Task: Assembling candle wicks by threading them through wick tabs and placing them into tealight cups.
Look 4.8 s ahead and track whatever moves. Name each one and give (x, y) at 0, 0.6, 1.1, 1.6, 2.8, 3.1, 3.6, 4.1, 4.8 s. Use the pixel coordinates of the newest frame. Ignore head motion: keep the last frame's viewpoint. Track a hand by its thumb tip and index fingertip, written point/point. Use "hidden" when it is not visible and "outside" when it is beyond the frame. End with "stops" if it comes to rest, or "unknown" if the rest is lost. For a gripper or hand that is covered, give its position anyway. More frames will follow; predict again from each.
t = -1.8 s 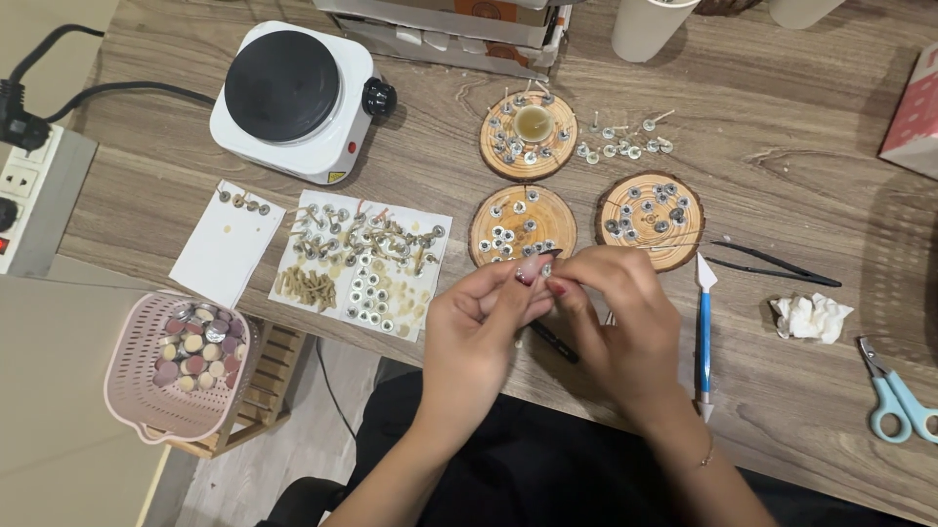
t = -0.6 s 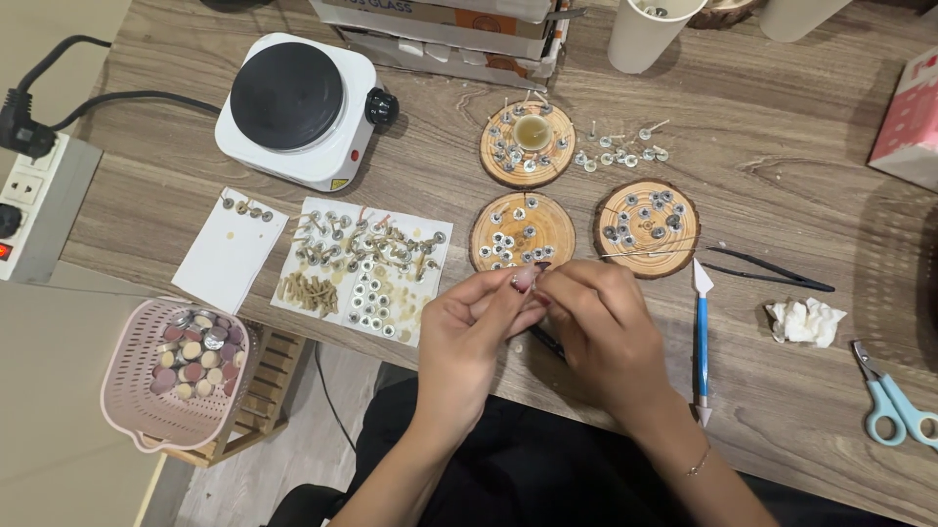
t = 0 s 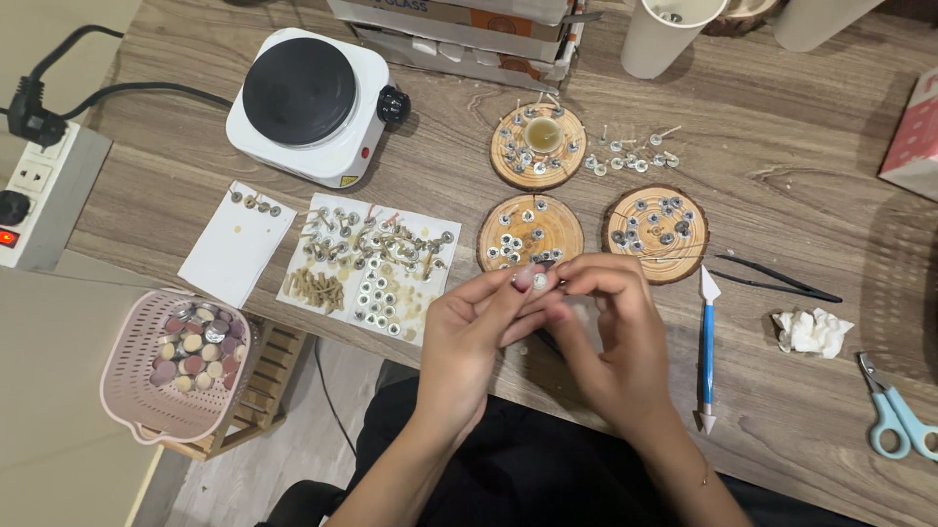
small round metal wick tab: (539, 281) (541, 283) (546, 294) (550, 295) (567, 296) (560, 288) (562, 288) (628, 295) (613, 232)
left hand: (516, 280)/(539, 269) (518, 286)/(540, 271) (531, 293)/(546, 279) (533, 297)/(549, 279) (555, 297)/(549, 264) (546, 289)/(540, 260) (549, 287)/(541, 259) (618, 297)/(615, 283) (598, 236)/(607, 230)
right hand: (555, 307)/(571, 284) (551, 296)/(555, 270) (555, 298)/(559, 278) (561, 299)/(561, 277) (579, 293)/(567, 275) (574, 297)/(558, 268) (576, 292)/(561, 270) (647, 310)/(650, 280) (860, 312)/(856, 300)

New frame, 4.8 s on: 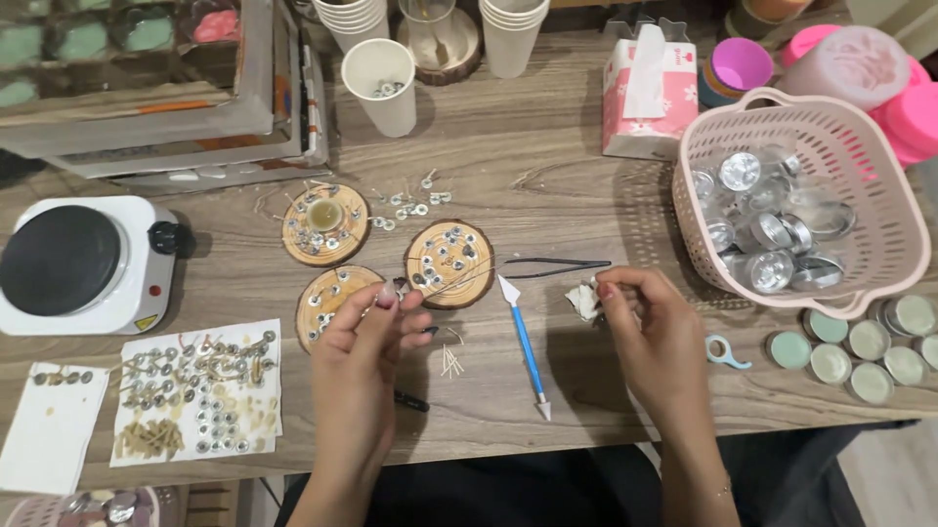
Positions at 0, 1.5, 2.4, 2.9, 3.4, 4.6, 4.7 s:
small round metal wick tab: (399, 293) (350, 345) (355, 350) (376, 350) (385, 356) (404, 365) (399, 362)
left hand: (383, 301)/(396, 292) (316, 359)/(354, 329) (345, 365)/(362, 333) (368, 365)/(374, 331) (380, 367)/(381, 332) (383, 381)/(406, 368) (377, 375)/(401, 365)
right hand: (606, 287)/(604, 278) (384, 373)/(385, 333) (372, 360)/(382, 325) (384, 348)/(391, 316) (409, 342)/(401, 315) (410, 363)/(392, 369) (404, 358)/(387, 369)

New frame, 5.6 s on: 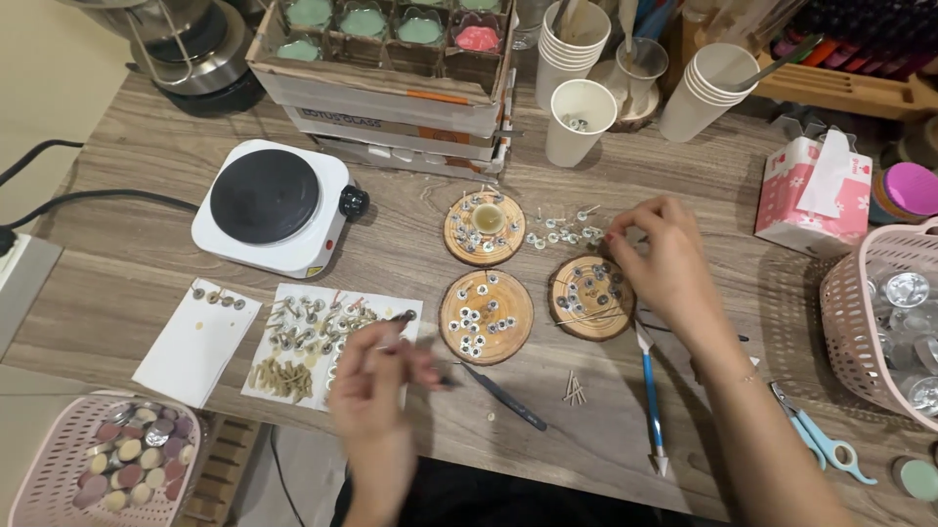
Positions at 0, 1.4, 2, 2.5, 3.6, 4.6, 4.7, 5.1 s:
small round metal wick tab: hidden hidden hidden hidden hidden (475, 337) (489, 352) (508, 343)
left hand: (404, 351)/(406, 320) (281, 349)/(257, 313) (305, 360)/(269, 307) (329, 368)/(250, 309) (334, 365)/(255, 307) (456, 365)/(440, 322) (478, 362)/(470, 326) (495, 350)/(499, 323)
right hand: (613, 240)/(617, 232) (340, 353)/(337, 335) (327, 344)/(322, 328) (345, 341)/(318, 325) (329, 339)/(324, 324) (488, 335)/(469, 337) (502, 340)/(486, 342) (541, 352)/(521, 343)

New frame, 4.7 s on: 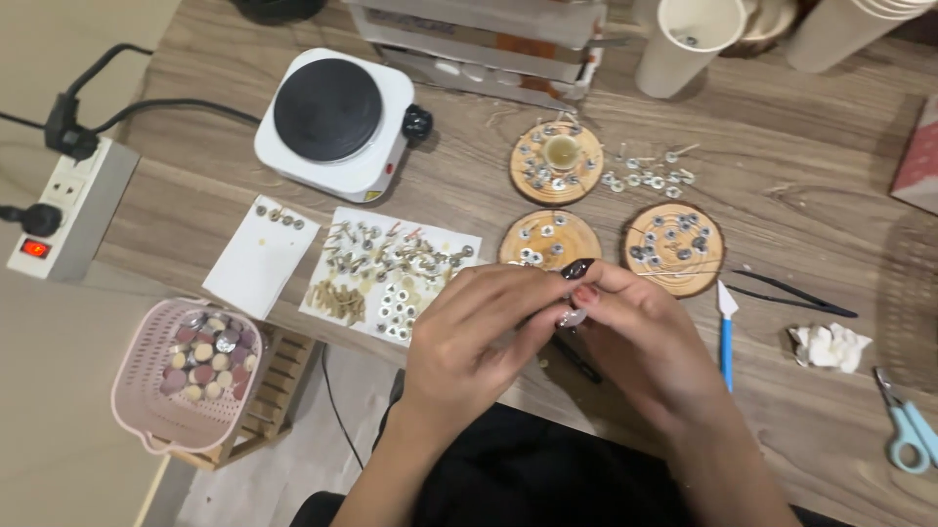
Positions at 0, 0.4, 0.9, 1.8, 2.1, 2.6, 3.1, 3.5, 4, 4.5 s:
small round metal wick tab: (572, 303) (592, 295) (589, 290) (596, 299) (600, 293) (604, 289) (609, 288) (557, 277) (523, 255) (528, 267)
left hand: (561, 313)/(559, 271) (578, 302)/(585, 273) (568, 298)/(594, 293) (579, 304)/(592, 312) (583, 294)/(601, 299) (582, 292)/(600, 295) (584, 293)/(602, 294) (546, 283)/(558, 283) (512, 261)/(521, 254) (514, 274)/(527, 269)
right hand: (585, 292)/(565, 292) (630, 311)/(606, 297) (629, 314)/(631, 277) (609, 329)/(620, 296) (607, 305)/(613, 284) (622, 312)/(609, 277) (637, 289)/(623, 272) (825, 272)/(799, 276) (702, 334)/(699, 323) (666, 354)/(669, 337)

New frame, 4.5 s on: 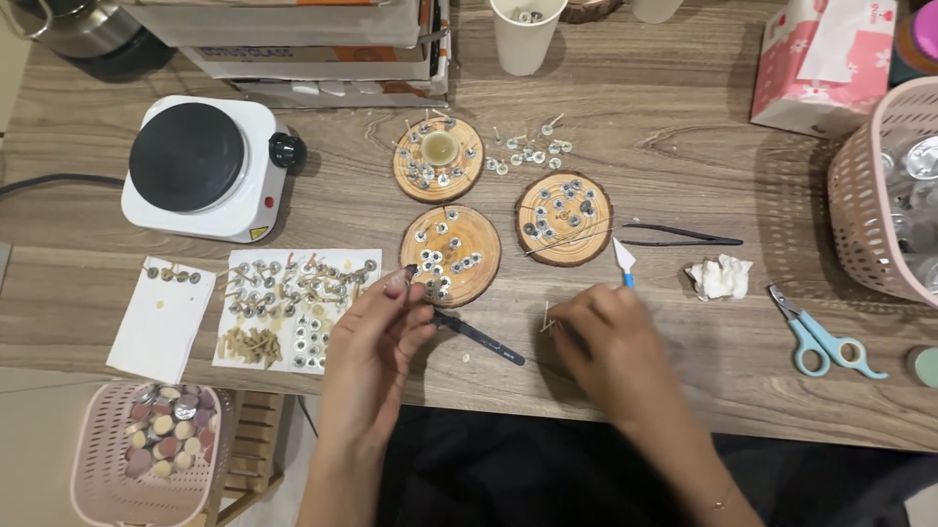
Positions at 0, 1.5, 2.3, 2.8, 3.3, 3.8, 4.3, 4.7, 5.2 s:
small round metal wick tab: (406, 280) (429, 289) (503, 289) (512, 304) (509, 303) (497, 314) (497, 314) (542, 165) hidden
short white candle wick: hidden (578, 290) (525, 299) (517, 296) (505, 294) (504, 309) (499, 305) hidden hidden
left hand: (392, 291)/(407, 282) (420, 296)/(433, 284) (476, 296)/(498, 282) (502, 316)/(505, 288) (499, 313)/(496, 283) (490, 327)/(497, 304) (477, 330)/(489, 306) (401, 329)/(368, 258) (247, 351)/(210, 320)
right hand: (558, 331)/(557, 315) (578, 290)/(571, 287) (540, 313)/(543, 270) (524, 308)/(546, 269) (524, 308)/(524, 263) (511, 317)/(489, 289) (511, 308)/(495, 308) (554, 165)/(554, 153) (526, 186)/(523, 155)

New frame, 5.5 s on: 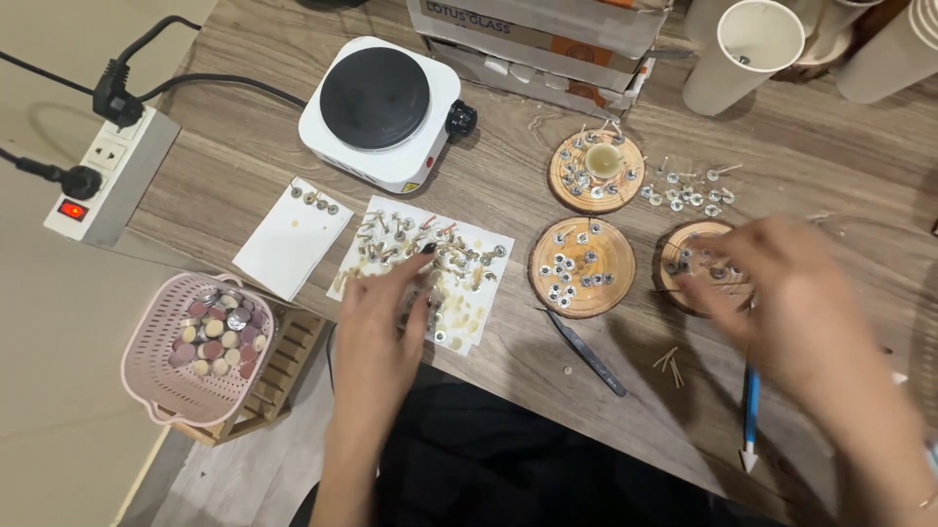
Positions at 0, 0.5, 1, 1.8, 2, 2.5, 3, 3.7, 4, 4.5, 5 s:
small round metal wick tab: hidden hidden hidden (494, 276) (569, 306) (684, 330) (649, 305) (634, 298) (626, 296) (609, 286) (604, 286)
short white candle wick: hidden hidden hidden hidden hidden hidden hidden hidden hidden (694, 321) (641, 307)
left hand: (426, 302)/(427, 256) (431, 328)/(401, 268) (435, 324)/(400, 258) (461, 310)/(444, 256) (559, 321)/(564, 281) (682, 342)/(701, 310) (642, 310)/(649, 292) (624, 313)/(632, 290) (621, 311)/(636, 283) (604, 299)/(621, 277) (592, 289)/(619, 275)
right hand: (688, 284)/(707, 246) (447, 305)/(444, 285) (436, 292)/(436, 277) (489, 286)/(498, 272) (575, 307)/(581, 287) (699, 329)/(703, 302) (697, 356)/(690, 338) (694, 356)/(692, 347) (690, 357)/(694, 345) (703, 333)/(710, 311) (654, 323)/(663, 313)

